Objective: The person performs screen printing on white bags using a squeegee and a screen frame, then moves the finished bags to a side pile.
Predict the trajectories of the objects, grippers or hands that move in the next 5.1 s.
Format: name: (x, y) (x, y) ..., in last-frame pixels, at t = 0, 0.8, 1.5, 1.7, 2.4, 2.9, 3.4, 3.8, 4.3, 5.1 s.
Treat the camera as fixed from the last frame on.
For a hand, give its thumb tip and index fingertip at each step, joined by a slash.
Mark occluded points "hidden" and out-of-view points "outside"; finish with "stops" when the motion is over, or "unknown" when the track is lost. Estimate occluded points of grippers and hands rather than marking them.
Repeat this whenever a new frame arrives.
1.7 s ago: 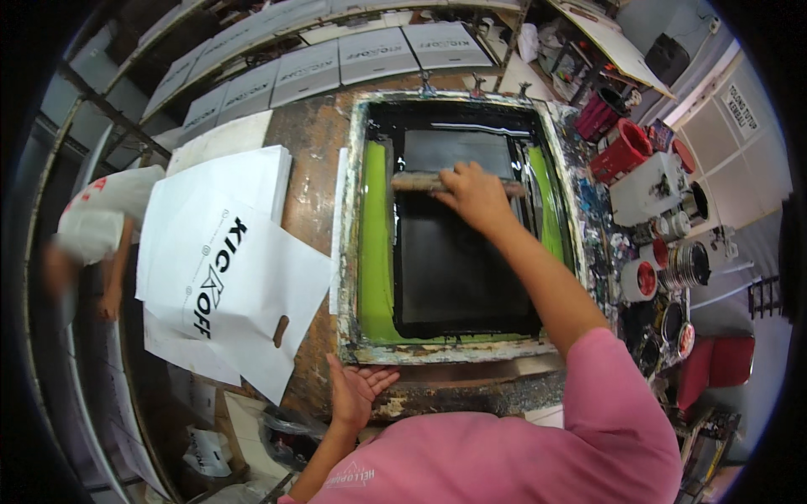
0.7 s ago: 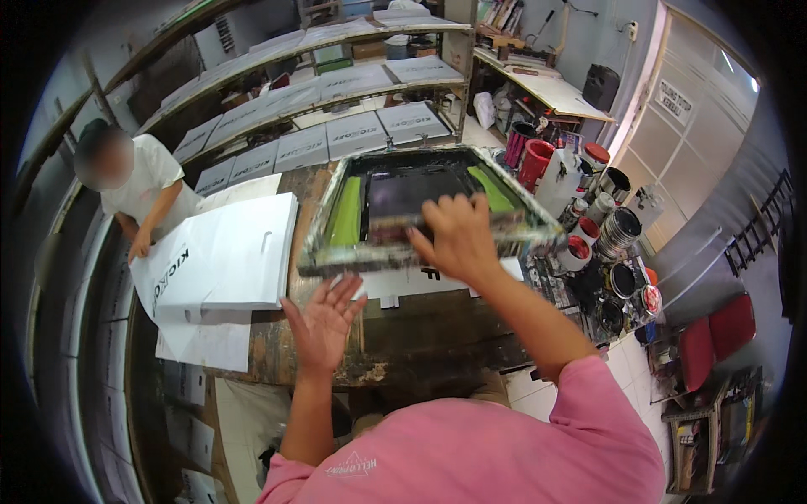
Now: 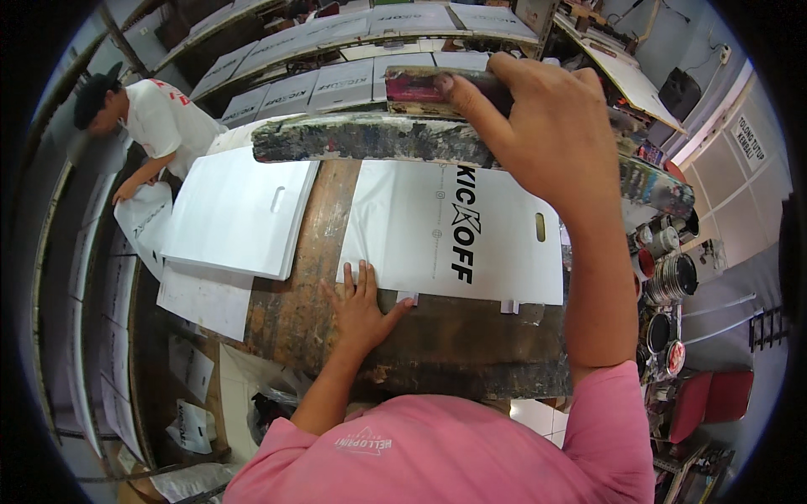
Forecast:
wooden squeegee: (494, 92) (501, 96) (479, 277) (477, 204) (463, 239) (464, 298) (488, 170) (479, 108) (475, 81) (495, 134)
screen printing frame: (469, 139) (462, 131) (452, 216) (460, 221) (463, 223) (463, 223) (470, 168) (463, 142) (466, 127) (477, 160)
white plastic bag: (454, 229) (321, 241) (257, 230) (257, 230) (257, 230) (257, 230) (257, 230) (257, 230) (257, 230) hidden
white plastic bag: hidden (471, 243) (471, 243) (471, 243) (471, 243) (471, 243) (471, 243) (448, 234) (450, 211) (256, 248)
left hand: (405, 301)/(367, 264) (214, 250)/(206, 218) (307, 305)/(365, 301) (330, 307)/(374, 316) (328, 312)/(368, 319) (328, 302)/(369, 306) (399, 300)/(363, 261) (413, 309)/(366, 267) (374, 230)/(369, 214) (236, 228)/(221, 203)
right hand: (452, 93)/(505, 94) (464, 88)/(514, 94) (473, 293)/(468, 270) (471, 214)/(467, 195) (446, 253)/(450, 231) (441, 308)/(454, 288) (451, 172)/(483, 162) (457, 106)/(493, 102) (457, 82)/(495, 85) (474, 136)/(507, 84)

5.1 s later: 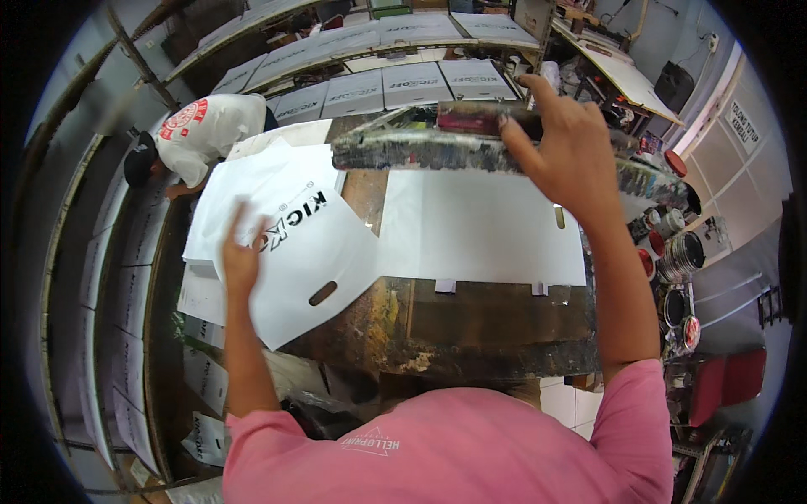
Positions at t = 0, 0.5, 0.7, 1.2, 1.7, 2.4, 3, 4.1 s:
wooden squeegee: (523, 123) (489, 299) (485, 273) (476, 157) (497, 292) (508, 95) (499, 66) (504, 248)
screen printing frame: (504, 149) (483, 209) (479, 213) (481, 211) (481, 211) (487, 135) (488, 116) (489, 198)
white plastic bag: (479, 229) (479, 229) (479, 229) (479, 229) (479, 229) (479, 229) (482, 174) (285, 216)
left hand: (264, 229)/(247, 205) (355, 301)/(405, 310) (358, 310)/(400, 323) (356, 308)/(399, 317) (362, 303)/(406, 307) (425, 299)/(389, 264) (407, 219)/(399, 200) (328, 289)/(389, 274)
right hand: (508, 125)/(529, 83) (471, 312)/(481, 293) (469, 291)/(473, 267) (456, 162)/(470, 156) (477, 303)/(485, 286) (491, 99)/(528, 101) (487, 59)/(515, 74) (504, 259)/(502, 227)

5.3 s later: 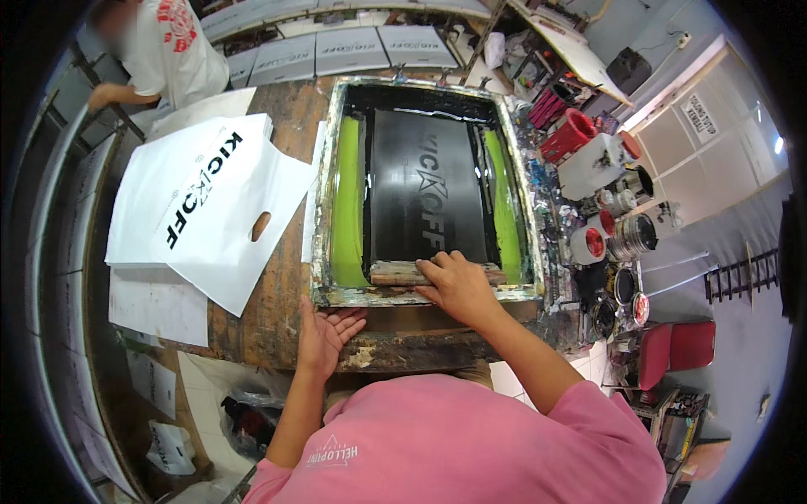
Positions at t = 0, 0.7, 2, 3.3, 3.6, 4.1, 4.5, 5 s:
wooden squeegee: (436, 273) (455, 235) (475, 55) (461, 157) (439, 274) (423, 201) (420, 124) (446, 277)
screen printing frame: (429, 189) (443, 181) (455, 103) (451, 152) (437, 195) (422, 194) (429, 188) (429, 188)
white plastic bag: hidden hidden (307, 206) (190, 215) stops
left hand: (298, 295)/(342, 296) (252, 305)/(326, 271) (193, 245)/(176, 227) (202, 276)/(296, 201) (270, 296)/(333, 294) (274, 315)/(324, 323) (273, 306)/(325, 311) (271, 305)/(332, 296)
right hand: (417, 288)/(428, 269) (431, 246)/(452, 228) (466, 48)/(493, 51) (429, 163)/(466, 98) (419, 288)/(431, 271) (403, 216)/(410, 197) (398, 129)/(410, 121) (420, 293)/(431, 272)

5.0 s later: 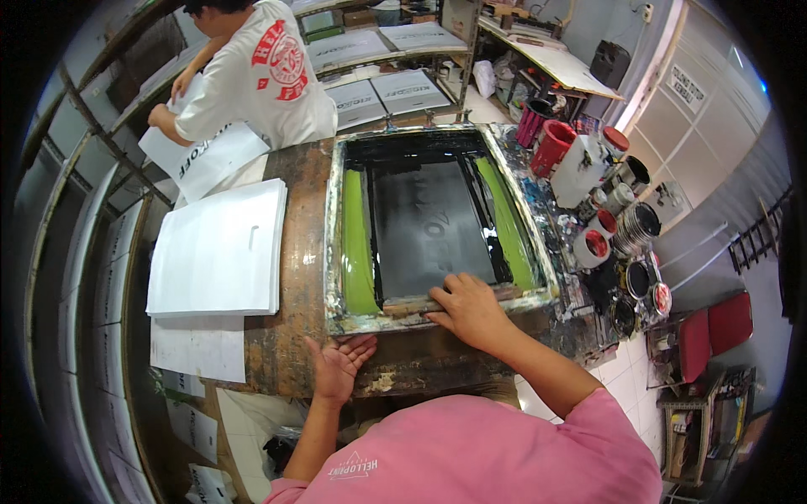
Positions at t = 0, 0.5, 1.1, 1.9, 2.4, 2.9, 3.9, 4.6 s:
wooden squeegee: (451, 300) (437, 147) (418, 76) (421, 79) (426, 89) (421, 88) (423, 89) (427, 96)
screen printing frame: (436, 224) (437, 176) (412, 109) (424, 125) (429, 133) (421, 119) (425, 128) (428, 137)
white plastic bag: (466, 225) (466, 225) (426, 212) (256, 241) (213, 237) (213, 237) (213, 237) hidden
left hand: (299, 338)/(355, 330) (383, 302)/(343, 271) (398, 268)/(364, 247) (176, 277)/(162, 254) (221, 284)/(220, 286) (340, 330)/(335, 327) (273, 240)/(260, 227) (275, 238)/(256, 235)
right hand: (429, 317)/(437, 297) (408, 148)/(440, 138) (406, 63)/(447, 88) (408, 77)/(442, 72) (414, 90)/(446, 83) (408, 90)/(437, 82) (400, 85)/(428, 79) (396, 93)/(425, 78)

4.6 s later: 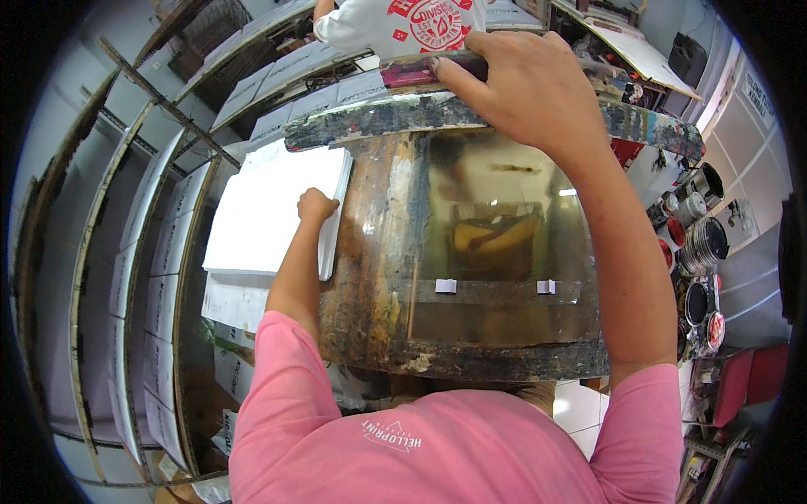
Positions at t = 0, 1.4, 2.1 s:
left hand: (337, 206)/(318, 202) (325, 199)/(314, 192) (308, 182)/(301, 188)

